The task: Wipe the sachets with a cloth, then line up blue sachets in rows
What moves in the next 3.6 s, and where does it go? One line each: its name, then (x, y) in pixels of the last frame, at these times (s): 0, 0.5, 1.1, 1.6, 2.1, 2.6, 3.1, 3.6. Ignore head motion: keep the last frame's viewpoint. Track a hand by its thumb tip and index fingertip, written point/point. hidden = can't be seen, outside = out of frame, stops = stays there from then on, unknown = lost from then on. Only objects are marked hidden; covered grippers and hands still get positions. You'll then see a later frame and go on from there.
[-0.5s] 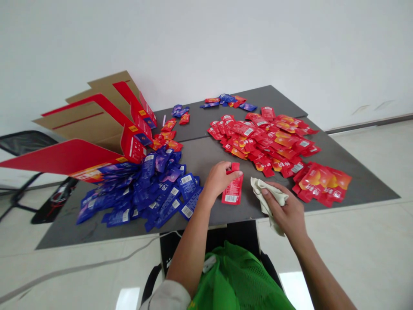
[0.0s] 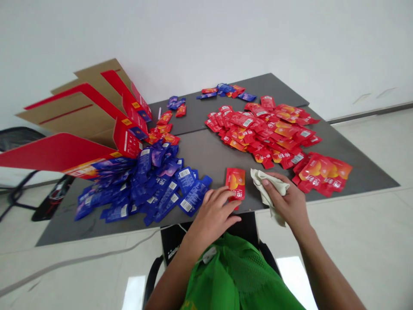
white cloth: (268, 188) (233, 189) (228, 196) (230, 182) (238, 161) (272, 186) (271, 185) (269, 194)
red sachet: (236, 184) (234, 183) (233, 182) (232, 184) (233, 183) (235, 180) (237, 174) (228, 157)
left hand: (239, 219)/(242, 203) (237, 220)/(243, 210) (235, 218)/(241, 213) (235, 216)/(242, 213) (238, 213)/(242, 212) (246, 192)/(229, 178) (231, 190)/(230, 194) (225, 166)/(229, 177)
right hand: (264, 182)/(266, 176) (238, 194)/(229, 186) (233, 202)/(224, 193) (233, 187)/(226, 174) (236, 161)/(236, 150) (267, 181)/(272, 172) (267, 180)/(270, 172) (266, 191)/(263, 183)

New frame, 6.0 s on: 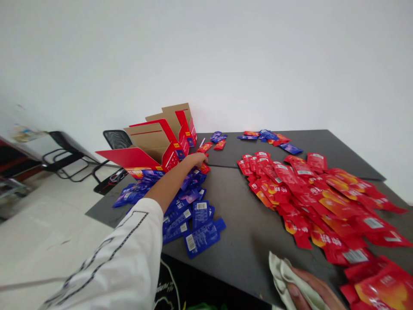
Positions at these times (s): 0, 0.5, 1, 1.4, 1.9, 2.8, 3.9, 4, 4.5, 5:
white cloth: hidden hidden (296, 286) (304, 291) (306, 282) (247, 236) (243, 254) (244, 255) (250, 234) (251, 209)
red sachet: (204, 168) (205, 166) (229, 147) (257, 202) (252, 244) (250, 245) (251, 241) (251, 240) (250, 245) (251, 241)
left hand: (209, 166)/(207, 163) (202, 167)/(204, 162) (224, 148)/(223, 147) (248, 194)/(246, 195) (245, 234)/(246, 222) (246, 299)/(257, 288) (248, 296)/(255, 290) stops

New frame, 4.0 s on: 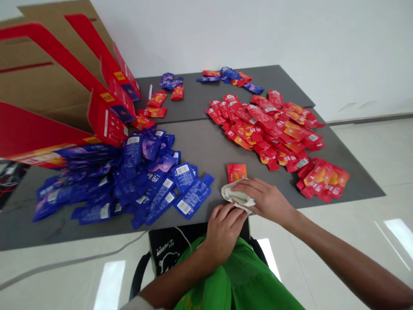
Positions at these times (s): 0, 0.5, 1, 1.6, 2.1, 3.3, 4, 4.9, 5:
white cloth: (237, 195) (243, 177) (234, 155) (234, 170) (280, 196) (279, 200) (243, 169) (250, 172) (241, 194)
left hand: (244, 218)/(248, 213) (244, 218)/(249, 211) (245, 218)/(248, 211) (245, 218)/(249, 211) (240, 180)/(232, 162) (227, 210)/(246, 203) (241, 215)/(246, 205) stops
right hand: (241, 201)/(232, 190) (245, 182)/(237, 167) (233, 156)/(231, 147) (233, 172)/(230, 161) (275, 192)/(278, 183) (278, 193)/(275, 184) (243, 171)/(241, 162) (249, 176)/(248, 162) (244, 196)/(239, 183)

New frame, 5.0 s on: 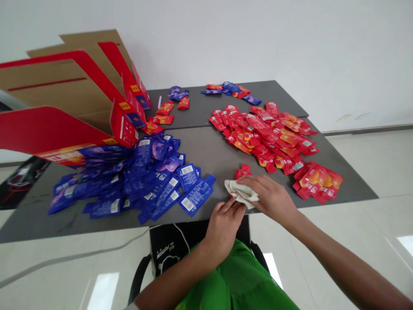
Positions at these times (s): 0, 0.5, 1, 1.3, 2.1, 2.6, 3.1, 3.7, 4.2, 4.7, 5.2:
white cloth: (241, 192) (247, 161) (242, 181) (251, 163) (282, 198) (282, 200) (280, 203) (284, 207) (281, 204) stops
red sachet: (242, 182) (242, 185) (241, 185) (242, 185) (243, 187) (251, 177) (313, 176) (324, 168) (322, 170) (318, 173) (323, 177)
left hand: (240, 213)/(245, 207) (241, 213)/(246, 207) (241, 213)/(246, 207) (242, 214)/(247, 208) (247, 174)/(242, 165) (243, 159)/(237, 166) (294, 158)/(279, 164) (310, 166)/(308, 164) (299, 168)/(299, 172) (295, 172)/(288, 179) (282, 148)/(268, 159)
right hand: (243, 194)/(239, 182) (244, 162)/(244, 153) (241, 184)/(238, 173) (248, 164)/(249, 154) (280, 192)/(280, 185) (279, 193)/(278, 185) (277, 198)/(275, 190) (278, 201)/(279, 194) stops

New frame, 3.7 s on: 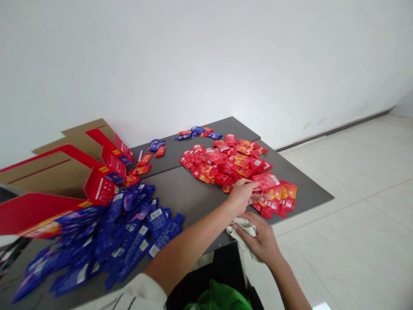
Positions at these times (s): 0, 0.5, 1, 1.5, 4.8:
red sachet: (263, 183) (266, 185) (266, 188) (269, 190) (269, 190)
red sachet: (131, 181) (131, 181) (131, 181) (131, 181) (181, 158)
left hand: (257, 183)/(255, 182) (253, 186)/(253, 190) (252, 191)/(248, 199) (223, 175)/(217, 187) (170, 155)/(173, 149)

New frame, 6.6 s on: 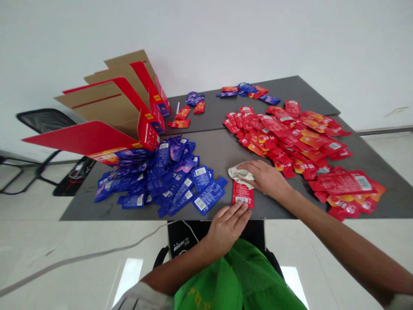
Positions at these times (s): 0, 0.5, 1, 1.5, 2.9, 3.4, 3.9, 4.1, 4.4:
white cloth: (241, 174) (240, 200) (244, 174) (240, 168) (284, 199) (268, 193) (248, 164) (243, 192) (245, 180)
left hand: (244, 222)/(250, 213) (245, 220)/(249, 215) (246, 220)/(251, 212) (246, 220)/(251, 212) (246, 202)/(254, 203) (255, 230)/(257, 219) (246, 222)/(253, 216) stops
right hand: (242, 178)/(238, 168) (245, 202)/(236, 194) (246, 178)/(242, 165) (238, 169)/(237, 160) (283, 195)/(286, 187) (265, 196)/(265, 183) (248, 167)/(246, 158) (247, 194)/(240, 181) (244, 186)/(241, 175)

